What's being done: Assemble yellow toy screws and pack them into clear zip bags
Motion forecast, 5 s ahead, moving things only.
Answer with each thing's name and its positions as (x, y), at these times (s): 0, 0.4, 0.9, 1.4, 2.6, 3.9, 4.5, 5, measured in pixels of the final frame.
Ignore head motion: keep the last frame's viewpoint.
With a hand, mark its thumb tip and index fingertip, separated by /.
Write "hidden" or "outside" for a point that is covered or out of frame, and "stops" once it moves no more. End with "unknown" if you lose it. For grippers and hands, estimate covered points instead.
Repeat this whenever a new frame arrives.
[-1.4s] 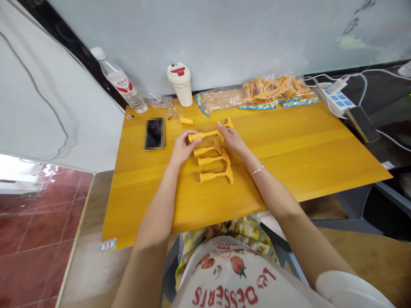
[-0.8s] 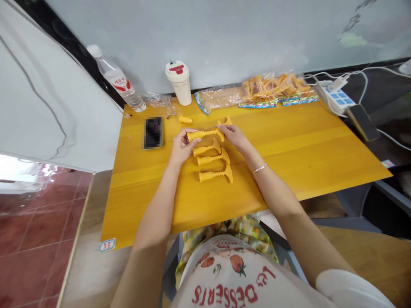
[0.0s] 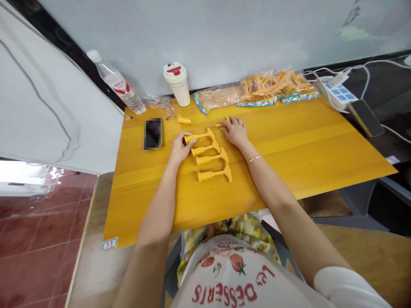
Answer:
yellow hammer-shaped toy screw: (200, 136) (207, 127) stops
yellow toy screw with hammer-shaped head: (223, 124) (227, 118) (222, 121) (212, 131) (209, 132) (212, 116) stops
yellow toy screw sleeve: (184, 121) (185, 121) (189, 130) (193, 137) (191, 139) (199, 122) stops
left hand: (194, 141)/(191, 137) (190, 127)/(184, 120) (192, 133)/(190, 128) (199, 140)/(198, 134) (200, 140)/(199, 135) (188, 126)/(182, 121) (186, 135)/(186, 129) (190, 138)/(186, 132)
right hand: (224, 128)/(223, 122) (230, 119)/(228, 117) (223, 123)/(220, 121) (210, 133)/(207, 129) (208, 127)/(211, 142) (207, 142)/(206, 134) (209, 133)/(213, 123) (225, 129)/(230, 119)

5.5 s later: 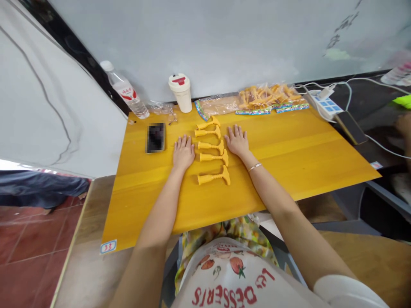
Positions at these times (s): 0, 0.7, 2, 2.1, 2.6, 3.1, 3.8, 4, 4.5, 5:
yellow hammer-shaped toy screw: (215, 177) (215, 177) (215, 177) (215, 177) (213, 177) (222, 183) (227, 186) (233, 184) (234, 187) (227, 193)
clear zip bag with colorful header: (218, 105) (218, 105) (201, 169) (201, 170) (182, 181) (165, 174) (168, 192) (167, 193) (167, 193) (177, 193)
left hand: (193, 146)/(190, 138) (193, 146)/(192, 137) (175, 198)/(154, 181) (194, 198)/(179, 176) (163, 208)/(168, 187) (188, 188)/(179, 167) (198, 191)/(190, 191) (211, 192)/(200, 189) (204, 196)/(201, 193) (201, 195)/(202, 197)

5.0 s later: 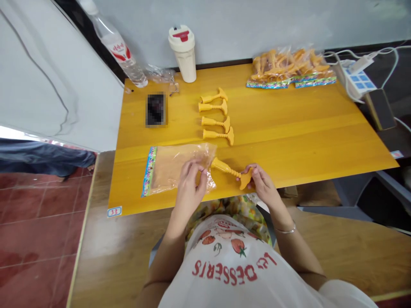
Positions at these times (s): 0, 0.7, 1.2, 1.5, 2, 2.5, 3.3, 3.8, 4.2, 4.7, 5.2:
yellow hammer-shaped toy screw: (231, 171) (203, 175) (193, 183) (194, 175) stops
yellow hammer-shaped toy screw: (218, 135) (218, 135) (218, 135) (218, 135) (219, 138) (245, 149) (201, 162) (195, 158) stops
yellow hammer-shaped toy screw: (216, 123) (216, 123) (216, 123) (216, 123) (216, 123) (216, 123) (216, 123) (216, 123) (215, 124) (245, 123) (263, 162)
clear zip bag with colorful header: (179, 169) (201, 169) (203, 174) (202, 173) (198, 171) (196, 172) (206, 171) (205, 170) (205, 169) (204, 169) (202, 167)
left hand: (203, 172)/(205, 173) (229, 190)/(235, 194) (233, 193)/(237, 190) (205, 168)/(198, 154) (232, 179)/(233, 161) (233, 167)/(230, 168) (241, 181)/(242, 186) (238, 177)/(239, 160) (215, 169)/(208, 152) (218, 169)/(209, 150) (232, 169)/(232, 167)
right hand: (252, 168)/(245, 174) (223, 174)/(216, 173) (218, 184)/(210, 174) (229, 171)/(225, 168) (230, 143)/(230, 137) (253, 155)/(255, 151) (221, 171)/(213, 166) (222, 165)/(213, 155) (232, 130)/(229, 124) (245, 130)/(244, 119) (261, 165)/(261, 150)

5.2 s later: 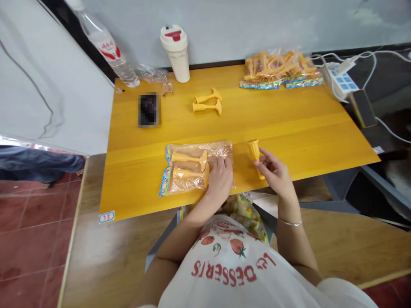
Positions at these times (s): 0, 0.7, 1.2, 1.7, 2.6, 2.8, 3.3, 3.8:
yellow hammer-shaped toy screw: (191, 175) (191, 175) (193, 171) (193, 177) hidden hidden hidden (200, 177)
yellow hammer-shaped toy screw: (258, 160) (231, 171) (195, 159) (194, 157) (192, 154) stops
yellow hammer-shaped toy screw: (207, 107) (207, 107) (207, 107) (207, 107) (207, 107) (207, 107) (199, 104) (291, 148)
left hand: (228, 169)/(228, 166) (225, 167)/(228, 170) (235, 177)/(236, 182) (235, 175)/(236, 179) (225, 169)/(223, 157) (213, 164)/(208, 148) (212, 161)/(205, 146) (250, 177)/(240, 156)
right hand: (256, 163)/(256, 149) (234, 171)/(228, 164) (206, 166)/(195, 161) unknown

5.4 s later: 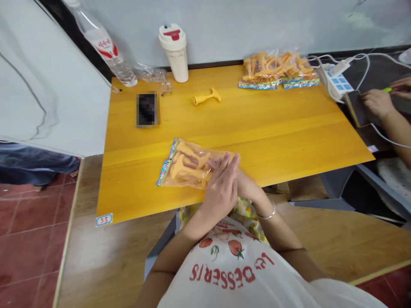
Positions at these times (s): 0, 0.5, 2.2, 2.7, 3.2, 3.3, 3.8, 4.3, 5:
clear zip bag with colorful header: (196, 167) (199, 168) (204, 165) (207, 166) (228, 152) (225, 151) (218, 156) (219, 153) (215, 153)
left hand: (233, 178)/(240, 154) (210, 162)/(207, 150) (246, 180)/(247, 156) (223, 170)/(222, 154) (222, 163)/(213, 144) (212, 160)/(185, 147) (199, 181)/(203, 163) (201, 180)/(198, 183) (204, 172)/(208, 165)
right hand: (216, 178)/(206, 167) (218, 111)/(211, 103) unknown

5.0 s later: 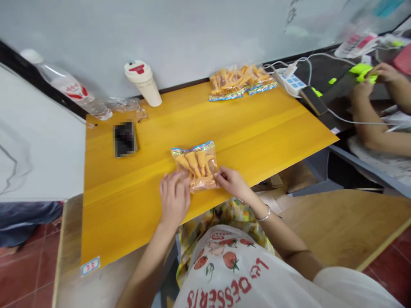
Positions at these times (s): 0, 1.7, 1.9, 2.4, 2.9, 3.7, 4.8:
clear zip bag with colorful header: (196, 166) (181, 97) stops
clear zip bag of yellow toy screws: (226, 85) (226, 85) (226, 85) (226, 85) (226, 85) (226, 87) (203, 143)
left hand: (189, 186)/(192, 179) (194, 143)/(188, 134) (194, 142)/(187, 135) (192, 142)/(187, 136) (192, 143)/(186, 137) (192, 141)/(187, 137) (178, 152)/(176, 137)
right hand: (215, 174)/(220, 181) (180, 85)/(184, 92) (178, 81)/(186, 91) (270, 70)/(269, 72) (271, 82)/(275, 81) (237, 97)/(236, 103) (212, 158)/(205, 159)

